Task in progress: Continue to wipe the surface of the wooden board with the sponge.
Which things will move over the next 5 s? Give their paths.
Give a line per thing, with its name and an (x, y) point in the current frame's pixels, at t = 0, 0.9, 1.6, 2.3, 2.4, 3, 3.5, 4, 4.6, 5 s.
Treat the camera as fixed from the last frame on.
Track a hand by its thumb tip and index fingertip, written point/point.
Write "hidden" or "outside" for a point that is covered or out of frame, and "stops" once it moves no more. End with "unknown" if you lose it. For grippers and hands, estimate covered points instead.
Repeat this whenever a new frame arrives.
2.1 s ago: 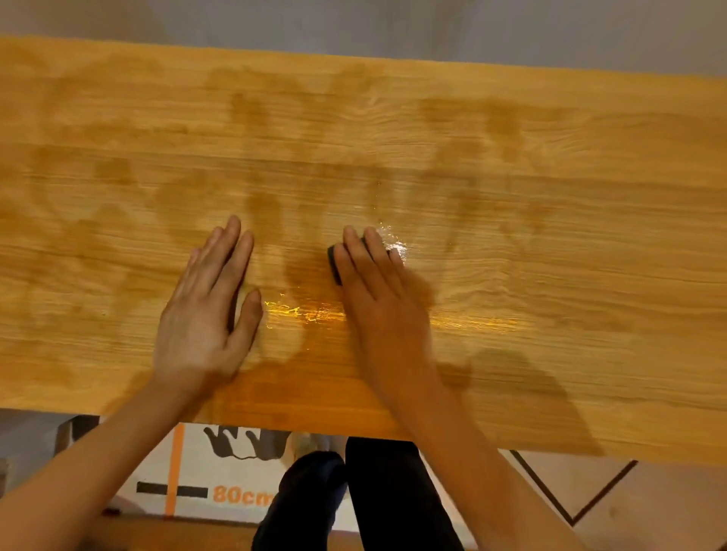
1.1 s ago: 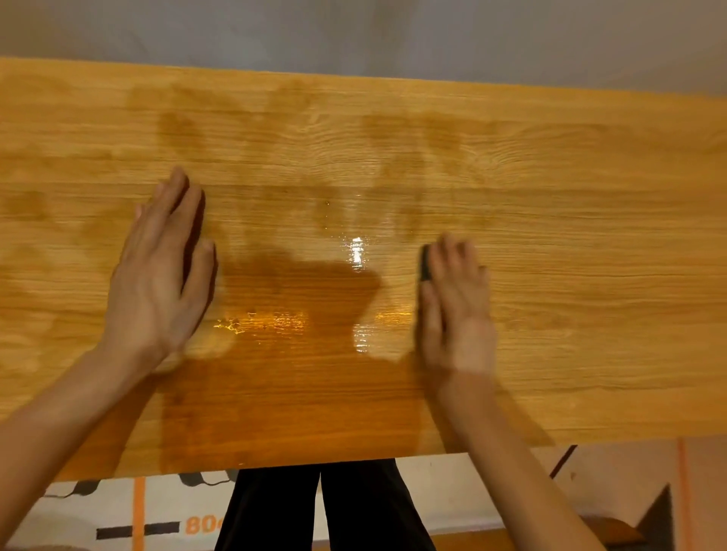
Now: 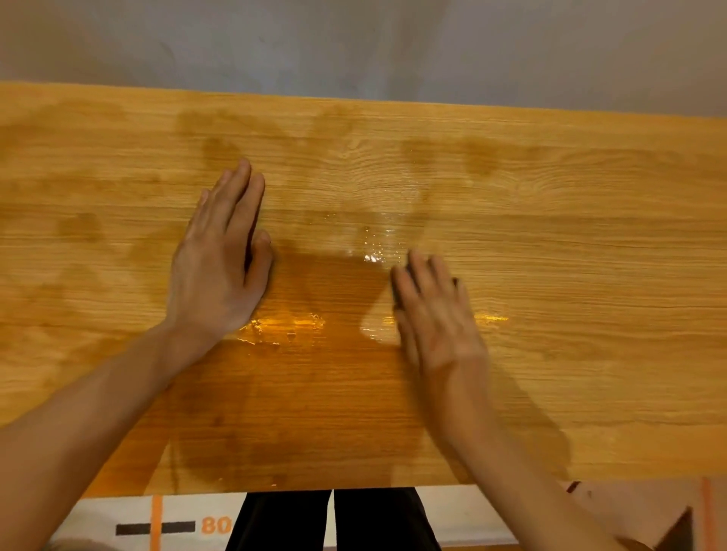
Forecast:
dark sponge: (425, 287) (375, 235) (348, 203) (394, 186) (474, 202) (520, 157) (468, 137) (404, 93) (402, 93) (390, 90)
right hand: (409, 307)/(408, 265) (354, 260)/(362, 215) (328, 223)/(332, 179) (383, 208)/(381, 164) (457, 221)/(452, 183) (501, 171)/(502, 133) (450, 155)/(448, 113) (388, 110)/(388, 67) (385, 88)/(385, 93) (377, 66)/(380, 96)

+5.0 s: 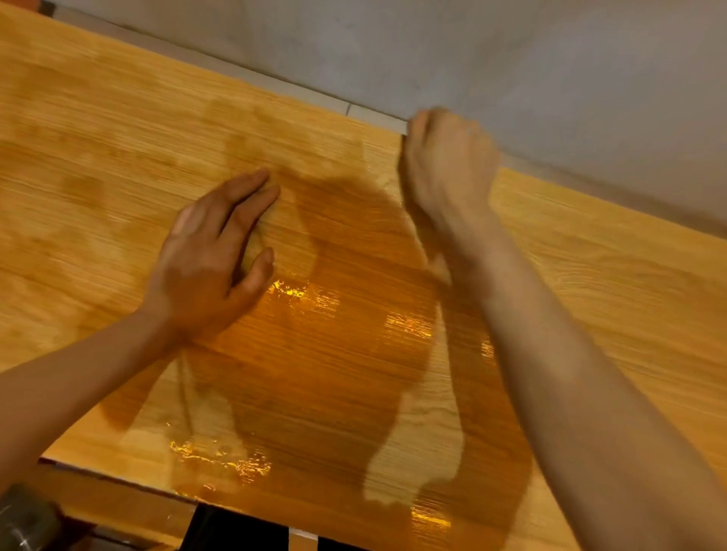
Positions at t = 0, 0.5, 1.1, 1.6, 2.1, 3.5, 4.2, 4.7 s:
dark sponge: (437, 134) (589, 186) (475, 146) (190, 52) (311, 96) (235, 188) (276, 193) (289, 249)
left hand: (272, 246)/(268, 185) (278, 248)/(268, 184) (225, 231)/(224, 167) (116, 202)/(111, 139) stops
right hand: (430, 107)/(426, 135) (597, 162)/(582, 192) (469, 128)/(462, 155) (170, 37)/(180, 47) (297, 70)/(313, 98) (213, 204)/(239, 161) (247, 205)/(283, 168) (259, 258)/(287, 218)

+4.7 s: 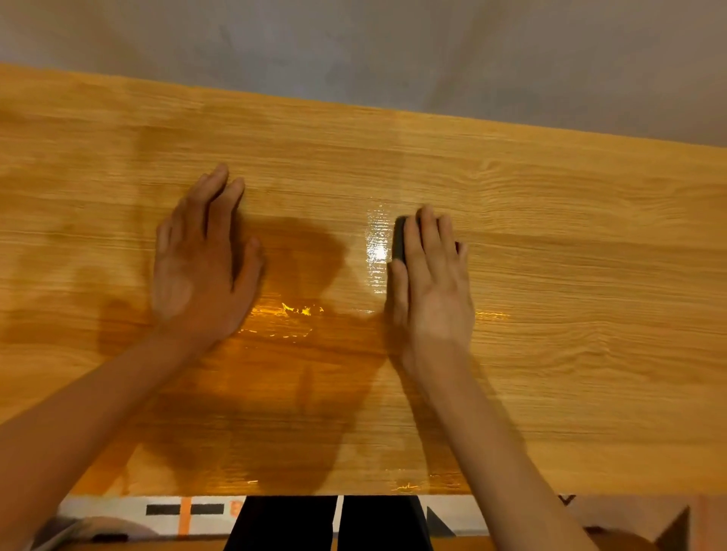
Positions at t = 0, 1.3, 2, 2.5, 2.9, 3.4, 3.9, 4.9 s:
dark sponge: (427, 242) (420, 274) (319, 329) (434, 353) (288, 435) (268, 421) (290, 396) (410, 395)
left hand: (250, 235)/(231, 183) (247, 231)/(231, 183) (246, 232)/(232, 182) (199, 354)/(185, 302) (193, 359)/(181, 310) stops
right hand: (404, 256)/(414, 216) (400, 294)/(415, 248) (294, 354)/(308, 302) (414, 369)/(442, 326) (267, 460)/(269, 406) (247, 443)/(248, 392) (268, 414)/(281, 363) (396, 409)/(408, 362)

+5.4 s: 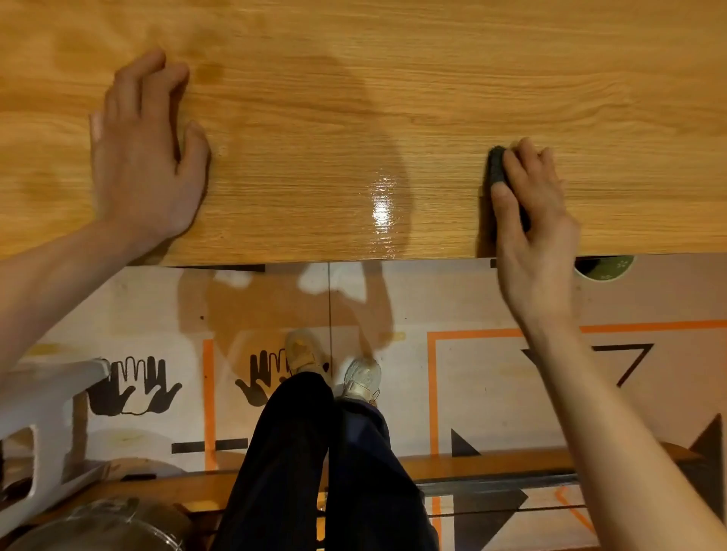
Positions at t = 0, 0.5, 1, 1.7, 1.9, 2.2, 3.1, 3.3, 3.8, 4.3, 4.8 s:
dark sponge: (515, 185) (380, 214) (452, 235) (362, 239) (353, 240) (193, 241) (238, 107) (188, 240) (128, 230) (58, 193) (160, 138)
left hand: (189, 117)/(172, 65) (191, 117)/(173, 62) (186, 114)/(172, 66) (116, 153)/(114, 104) (20, 174)/(17, 123) outside outside outside/(2, 127) outside/(2, 128) outside/(5, 125) outside/(6, 130)
right hand: (505, 184)/(509, 152) (377, 221)/(361, 182) (441, 261)/(441, 205) (363, 258)/(359, 200) (350, 261)/(344, 212) (199, 263)/(177, 226) (223, 124)/(237, 73) (185, 269)/(176, 216) (121, 260)/(112, 205) (39, 212)/(43, 160) (126, 147)/(170, 108)

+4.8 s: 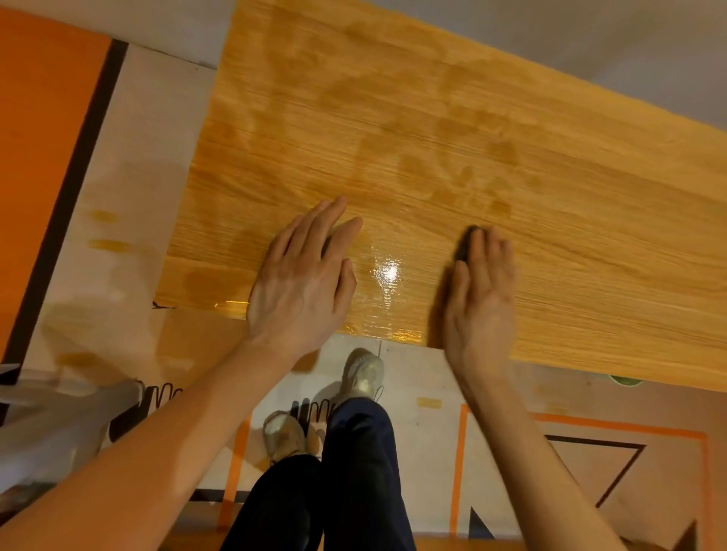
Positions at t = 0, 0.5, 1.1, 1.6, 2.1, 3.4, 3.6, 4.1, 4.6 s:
dark sponge: (480, 257) (509, 238) (514, 208) (528, 184) (504, 186) (505, 132) (514, 127) (555, 135) (459, 125)
left hand: (344, 257)/(348, 219) (344, 258)/(346, 219) (323, 132)/(318, 98) (325, 134)/(322, 96) (322, 134)/(318, 96) (322, 141)/(321, 104) (322, 141)/(321, 105) (329, 138)/(325, 106) (333, 40)/(320, 12)
right hand: (463, 261)/(479, 232) (497, 251)/(508, 218) (501, 223)/(511, 190) (524, 200)/(522, 165) (493, 206)/(484, 171) (490, 146)/(501, 121) (497, 132)/(515, 113) (543, 140)/(559, 122) (448, 142)/(441, 109)

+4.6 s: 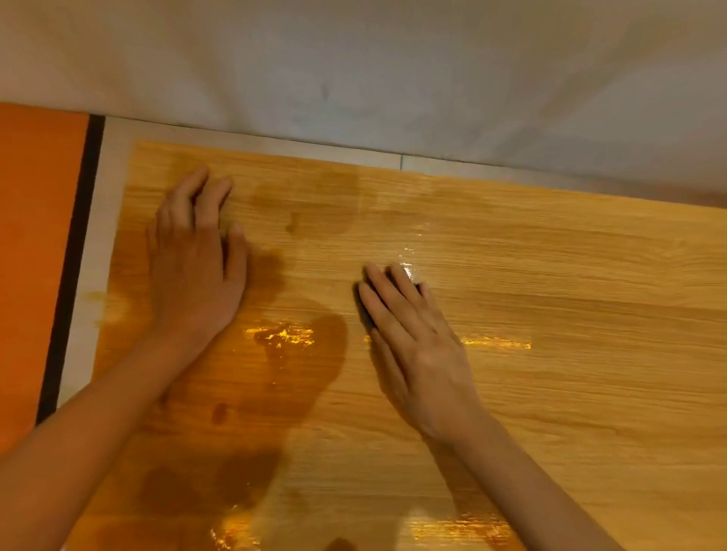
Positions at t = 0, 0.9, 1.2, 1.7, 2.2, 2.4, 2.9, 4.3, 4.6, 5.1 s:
dark sponge: (390, 299) (423, 237) (403, 156) (322, 146) (408, 157) (280, 145) (381, 155) (235, 147) (221, 230) (168, 174)
left hand: (234, 220)/(220, 180) (237, 219)/(222, 180) (236, 221)/(222, 180) (235, 219)/(223, 177) (235, 220)/(222, 176) (232, 218)/(220, 175) (232, 228)/(216, 183) (179, 309)/(152, 259) (175, 308)/(147, 257) (171, 305)/(146, 254)
right hand: (377, 324)/(367, 280) (407, 263)/(409, 216) (386, 176)/(394, 137) (304, 148)/(307, 133) (398, 134)/(401, 162) (264, 131)/(266, 147) (363, 135)/(370, 164) (221, 173)/(226, 129) (213, 267)/(204, 217) (156, 207)/(152, 161)

